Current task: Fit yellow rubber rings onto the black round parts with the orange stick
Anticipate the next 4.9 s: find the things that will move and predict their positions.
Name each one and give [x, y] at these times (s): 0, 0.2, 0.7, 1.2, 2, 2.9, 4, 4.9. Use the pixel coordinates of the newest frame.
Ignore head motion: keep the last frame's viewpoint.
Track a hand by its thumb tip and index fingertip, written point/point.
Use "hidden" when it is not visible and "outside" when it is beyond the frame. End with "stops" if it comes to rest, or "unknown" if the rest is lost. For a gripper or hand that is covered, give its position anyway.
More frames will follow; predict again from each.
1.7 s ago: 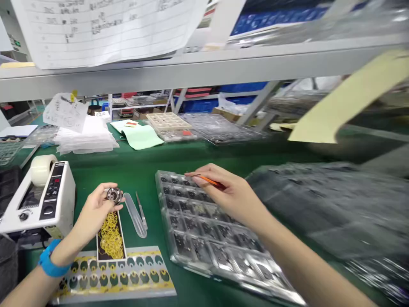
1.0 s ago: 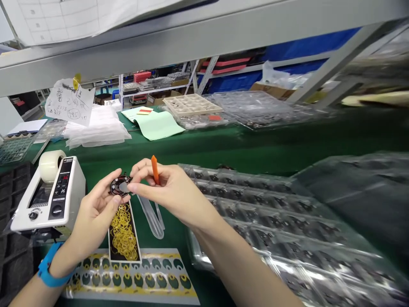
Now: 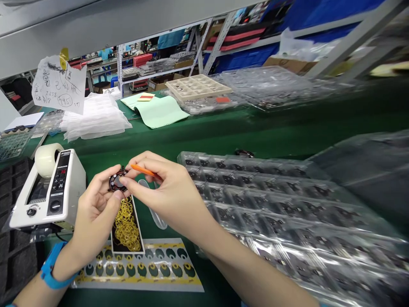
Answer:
orange stick: [145, 171] [137, 176] [139, 173] [134, 191] [144, 228] [138, 224] [152, 205] [141, 173]
black round part: [118, 182] [114, 184] [115, 184] [116, 180] [113, 195] [110, 190] [105, 187] [109, 180]
left hand: [123, 188]/[122, 169] [119, 184]/[117, 172] [116, 181]/[115, 174] [117, 185]/[122, 182] [119, 195]/[118, 178] [113, 192]/[114, 178] [113, 184]/[115, 180] [104, 181]/[116, 169]
right hand: [125, 177]/[126, 184] [123, 180]/[125, 189] [120, 180]/[125, 187] [122, 179]/[124, 183] [125, 186]/[116, 190] [121, 185]/[116, 190] [120, 184]/[125, 196] [112, 177]/[124, 196]

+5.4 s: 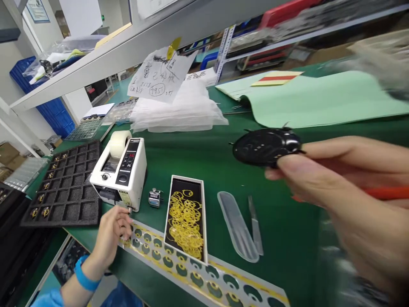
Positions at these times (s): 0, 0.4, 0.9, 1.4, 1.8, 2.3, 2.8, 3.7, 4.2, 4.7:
orange stick: [380, 194] [351, 177] [317, 158] [260, 171] [251, 174] [240, 175] [247, 178] [308, 113] [336, 83] hidden
black round part: [267, 147] [250, 153] [230, 161] [205, 180] [198, 181] [196, 180] [194, 190] [259, 176] [297, 168] [297, 168]
left hand: [120, 203]/[130, 213] [106, 197]/[105, 211] [157, 185]/[149, 204] [194, 179]/[182, 199] [187, 178]/[177, 197] [182, 178]/[169, 193] [200, 192]/[218, 182] [94, 212]/[94, 201] unknown

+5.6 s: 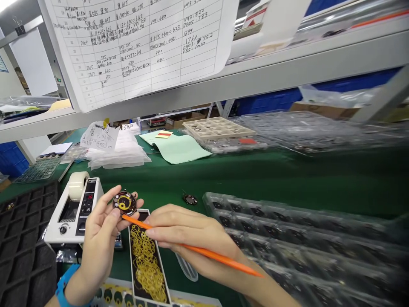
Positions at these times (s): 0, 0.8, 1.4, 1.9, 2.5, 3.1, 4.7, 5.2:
orange stick: [192, 247] [196, 253] [242, 237] [230, 256] [163, 237] [181, 225] [161, 232] [152, 214]
black round part: [125, 204] [137, 210] [128, 213] [127, 218] [141, 220] [131, 205] [105, 193] [106, 193]
left hand: [120, 205]/[120, 187] [135, 214]/[132, 193] [137, 208]/[131, 199] [136, 213]/[133, 211] [143, 229]/[145, 204] [135, 215]/[131, 192] [110, 205]/[106, 180] unknown
right hand: [158, 237]/[145, 243] [159, 225]/[146, 225] [183, 207]/[174, 205] [184, 222]/[160, 223] [153, 215]/[146, 219] [155, 220]/[159, 229] [152, 235]/[151, 238] [155, 224]/[150, 214]

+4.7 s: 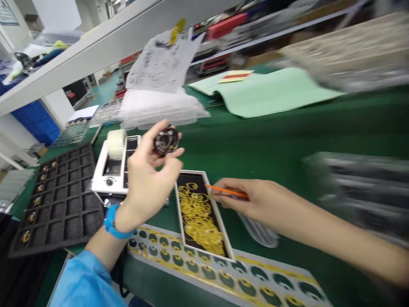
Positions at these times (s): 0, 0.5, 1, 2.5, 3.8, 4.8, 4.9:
orange stick: [227, 192] [217, 172] [256, 216] hidden [332, 156] [281, 165] [284, 158]
black round part: [166, 141] [166, 141] [166, 141] hidden [251, 165] [231, 162] [233, 164]
small silver disc: hidden hidden hidden outside [252, 166] hidden hidden
right hand: [212, 194]/[209, 198] [223, 182]/[213, 172] [246, 214]/[255, 205] outside [268, 161]/[276, 174] [250, 162]/[261, 165] [245, 162]/[249, 161]

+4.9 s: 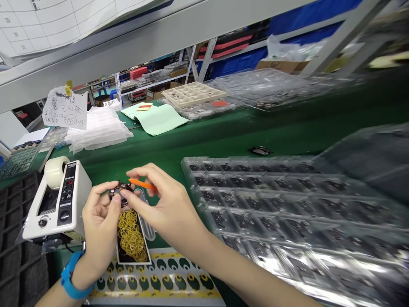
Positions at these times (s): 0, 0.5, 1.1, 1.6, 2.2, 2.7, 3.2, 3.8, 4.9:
orange stick: [142, 183] [135, 202] [152, 221] [151, 227] [149, 226] [170, 216] [164, 235] [156, 214] [187, 202]
black round part: [121, 192] [121, 195] [118, 203] [119, 203] [119, 203] [113, 197] [113, 213] [113, 199] [132, 189]
left hand: [122, 192]/[117, 185] [125, 194]/[126, 193] [127, 200]/[126, 193] [122, 205]/[126, 189] [123, 205]/[127, 190] [120, 194]/[113, 192] [125, 213]/[121, 209] [124, 196]/[122, 199] [45, 255]/[57, 259]
right hand: [128, 189]/[128, 188] [129, 192]/[124, 197] [134, 195]/[123, 199] [130, 202]/[124, 200] [130, 199]/[125, 201] [139, 190]/[139, 188] [130, 212]/[142, 226] [126, 195]/[140, 211] [145, 197]/[147, 205]

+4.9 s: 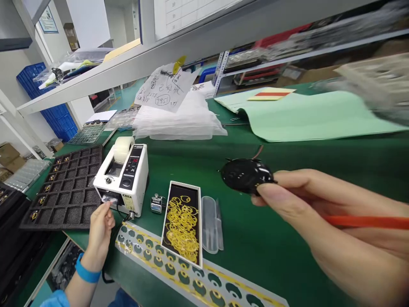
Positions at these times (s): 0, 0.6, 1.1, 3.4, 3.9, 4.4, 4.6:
orange stick: [364, 222] [331, 182] [295, 191] hidden [327, 125] outside hidden
black round part: [247, 175] [243, 176] [218, 192] hidden [261, 166] stops
black round part: hidden hidden hidden hidden hidden [143, 192] [208, 174]
left hand: [109, 199]/[112, 207] [142, 185]/[138, 199] [205, 188]/[194, 205] [61, 197]/[62, 196] unknown
right hand: [261, 191]/[255, 202] [269, 175]/[250, 195] [252, 186]/[247, 208] unknown

